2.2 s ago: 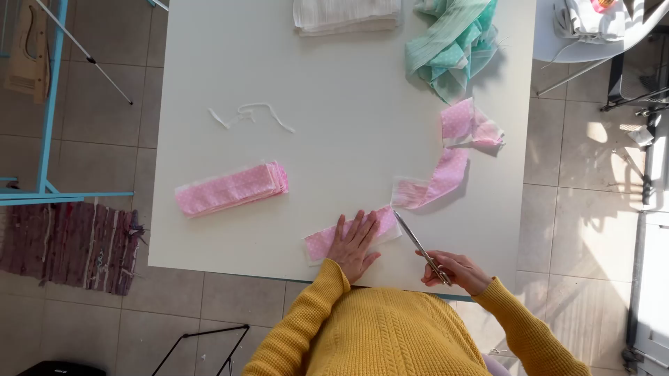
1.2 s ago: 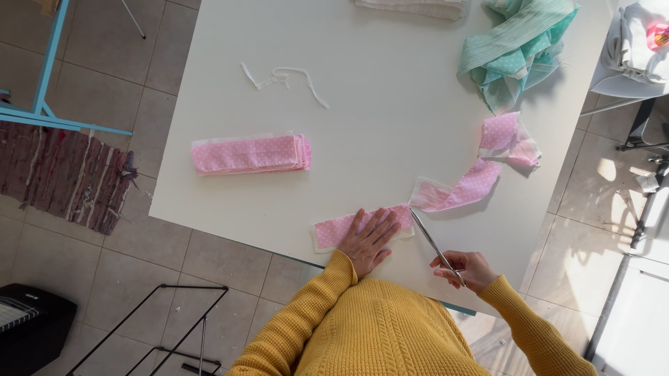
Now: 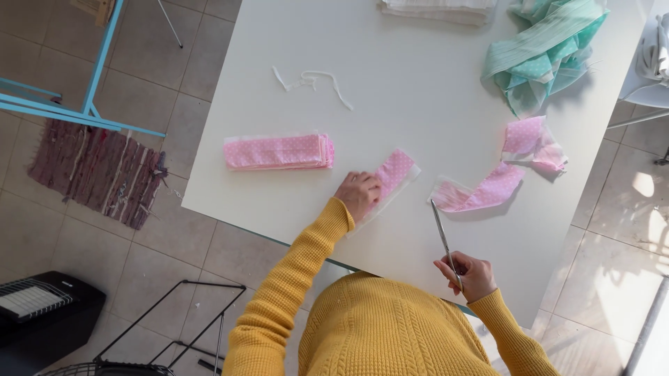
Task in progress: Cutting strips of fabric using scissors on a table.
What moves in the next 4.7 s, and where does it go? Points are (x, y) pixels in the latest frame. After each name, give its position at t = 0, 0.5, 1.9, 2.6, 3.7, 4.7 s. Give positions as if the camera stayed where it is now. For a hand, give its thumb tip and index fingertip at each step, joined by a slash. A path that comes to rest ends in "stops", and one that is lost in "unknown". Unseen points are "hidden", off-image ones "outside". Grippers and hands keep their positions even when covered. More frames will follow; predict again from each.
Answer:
metal scissors: (446, 249) (486, 238) (452, 256) (451, 240) (448, 228) (323, 138)
pink polka-dot fabric strip: (383, 186) (404, 196) hidden (399, 207) (390, 211) (281, 163)
left hand: (378, 200)/(379, 195) (392, 217)/(406, 196) unknown
right hand: (437, 266)/(442, 271) (472, 245)/(474, 251) (435, 266)/(442, 276) (433, 249)/(442, 260) (434, 242)/(444, 250) (316, 166)/(329, 147)

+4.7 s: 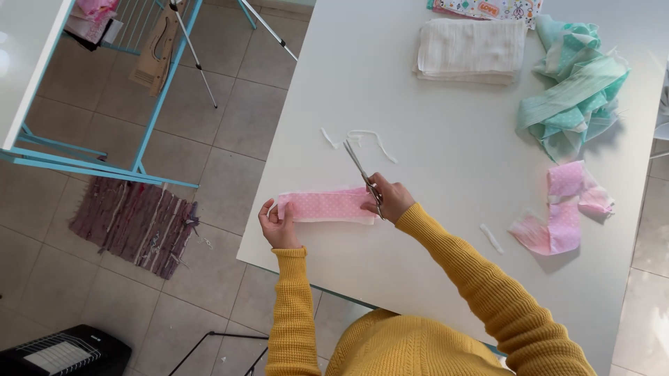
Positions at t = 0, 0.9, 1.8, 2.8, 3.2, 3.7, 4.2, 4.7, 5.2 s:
metal scissors: (367, 181) (637, 310) (516, 316) (534, 293) (528, 302) (471, 290) (462, 284) (450, 235) (384, 179)
pink polka-dot fabric strip: (557, 232) (557, 232) (444, 266) (443, 277) (435, 279) (420, 286) (416, 282) (419, 273) (330, 207)
pink polka-dot fabric strip: (575, 185) (575, 185) (575, 185) (521, 240) (488, 220) (474, 232) stops
left hand: (290, 206)/(274, 201) (488, 224)/(478, 193) (439, 260)/(425, 256) (462, 256)/(463, 260) (451, 257)/(449, 257) (439, 266)/(441, 267) (434, 264)/(437, 260) (428, 252)/(422, 240) (291, 195)/(288, 199)
right hand: (360, 208)/(373, 189) (606, 300)/(626, 305) (509, 338)/(514, 333) (524, 318)/(522, 300) (517, 323)/(525, 315) (473, 320)/(473, 306) (464, 313)/(472, 301) (430, 260)/(443, 252) (371, 200)/(386, 197)

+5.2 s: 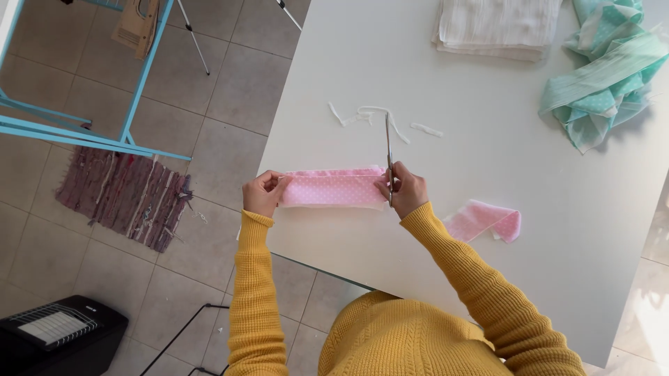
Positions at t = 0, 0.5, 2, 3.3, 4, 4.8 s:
metal scissors: (390, 162) (549, 218) (556, 242) (449, 289) (445, 284) (475, 291)
pink polka-dot fabric strip: (332, 191) (345, 185) stops
pink polka-dot fabric strip: (483, 219) (484, 228) (480, 252) (489, 240) (485, 239) (485, 245)
white fabric scrap: hidden hidden hidden (432, 240) (429, 238) (431, 171)
left hand: (290, 177)/(287, 182) (447, 254)/(448, 241) (432, 224)/(431, 222) (431, 252)/(431, 256) (428, 252)/(428, 256) (435, 181)/(434, 175)
right hand: (375, 184)/(391, 181) (516, 226)/(528, 230) (527, 262)/(543, 259) (429, 302)/(432, 309) (426, 296)/(433, 307) (448, 302)/(454, 309)

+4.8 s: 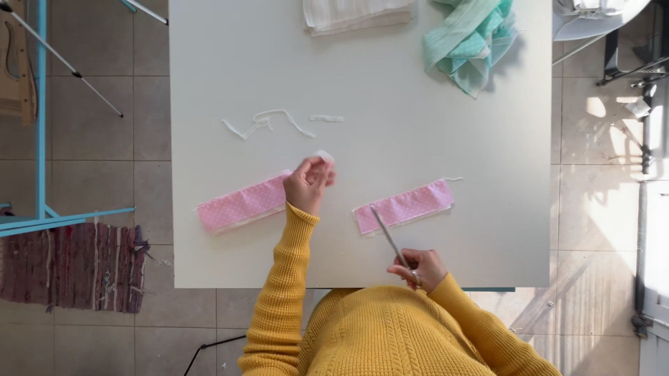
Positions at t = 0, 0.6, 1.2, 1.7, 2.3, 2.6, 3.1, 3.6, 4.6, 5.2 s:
metal scissors: (399, 254) (463, 218) (472, 205) (473, 167) (472, 175) (472, 175) (472, 175) (457, 174) (474, 198) (547, 91)
pink polka-dot fabric strip: (405, 206) (392, 207) (393, 207) (393, 218) (248, 215) (246, 214) (239, 198) stops
white fabric scrap: (324, 158) (306, 128) stops
chain of mint fabric strips: (470, 42) (470, 42) (470, 42) (470, 42) (470, 42) (470, 42) (470, 42) (470, 42) (497, 61) (549, 29)
left hand: (330, 166)/(328, 160) (420, 222)/(425, 192) (420, 217)/(414, 186) (405, 218)/(399, 212) (215, 218)/(211, 218) (215, 218)/(196, 213) (334, 220)/(327, 202) (417, 45)/(414, 30) outside unknown
right hand: (388, 271)/(397, 274) (452, 235)/(464, 242) (459, 226)/(472, 226) (459, 205)/(456, 172) (273, 196)/(279, 191) (345, 183)/(345, 154) (307, 161)/(322, 123) (447, 191)/(464, 177) (457, 203)/(447, 208) (506, 51)/(498, 9)

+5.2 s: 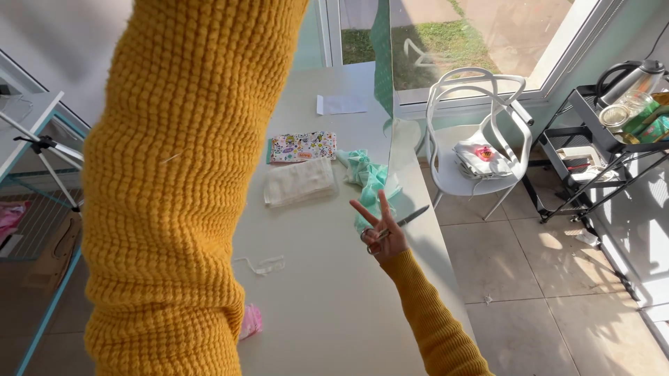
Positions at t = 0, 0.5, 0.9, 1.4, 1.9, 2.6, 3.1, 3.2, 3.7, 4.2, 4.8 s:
metal scissors: (397, 223) (445, 195) (469, 253) (391, 320) (369, 344) outside outside outside (393, 331) (360, 305) (364, 279)
mint polka-dot fabric strip: (383, 52) (85, 273) outside outside (262, 373) (263, 375) (268, 374) (264, 374) outside stops
mint polka-dot fabric strip: (402, 151) (262, 246) (336, 355) (356, 313) (356, 313) (356, 313) (356, 313) (356, 313) (344, 321) (343, 323) (351, 318)
chain of mint fabric strips: (372, 193) (396, 209) (417, 212) (394, 215) stops
left hand: outside (55, 278)/(36, 253) outside outside/(289, 373) outside/(290, 366) outside/(304, 365) outside/(303, 363) outside/(308, 359) (373, 364)/(348, 330) (334, 350)/(335, 330) (320, 347)/(319, 332)
right hand: (386, 207)/(380, 188) (436, 194)/(436, 199) (463, 258)/(468, 263) (400, 319)/(403, 305) (390, 347)/(384, 354) outside outside outside (401, 356)/(413, 364) (379, 320)/(375, 309) (386, 299)/(382, 293)

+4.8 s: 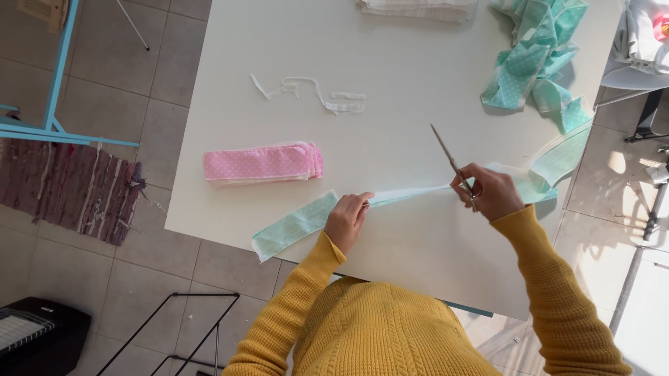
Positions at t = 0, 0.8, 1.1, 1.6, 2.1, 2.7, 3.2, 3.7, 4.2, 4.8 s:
metal scissors: (459, 172) (426, 237) (440, 222) (441, 216) (477, 249) (497, 254) (485, 246) (481, 247) (402, 302) (391, 284)
mint polka-dot fabric strip: (296, 226) (313, 221) (382, 254) (381, 230) (392, 237) (407, 247) (410, 242) (400, 240) (423, 235) (434, 240)
mint polka-dot fabric strip: (408, 194) (409, 178) stops
left hand: (364, 209)/(368, 195) (325, 215)/(321, 208) (375, 258)/(385, 244) (299, 229)/(316, 223) (414, 236)/(432, 218) (421, 246)/(436, 229) (366, 233)/(360, 227) (344, 236)/(345, 236) (368, 244)/(368, 249) (379, 248)/(378, 253)
right hand: (458, 192)/(458, 183) (425, 262)/(436, 246) (423, 242)/(430, 236) (430, 233)/(435, 228) (478, 276)/(484, 250) (403, 269)/(407, 239) (474, 250)/(491, 235) (486, 258)/(489, 253) (393, 331)/(391, 316) (369, 297)/(371, 297)

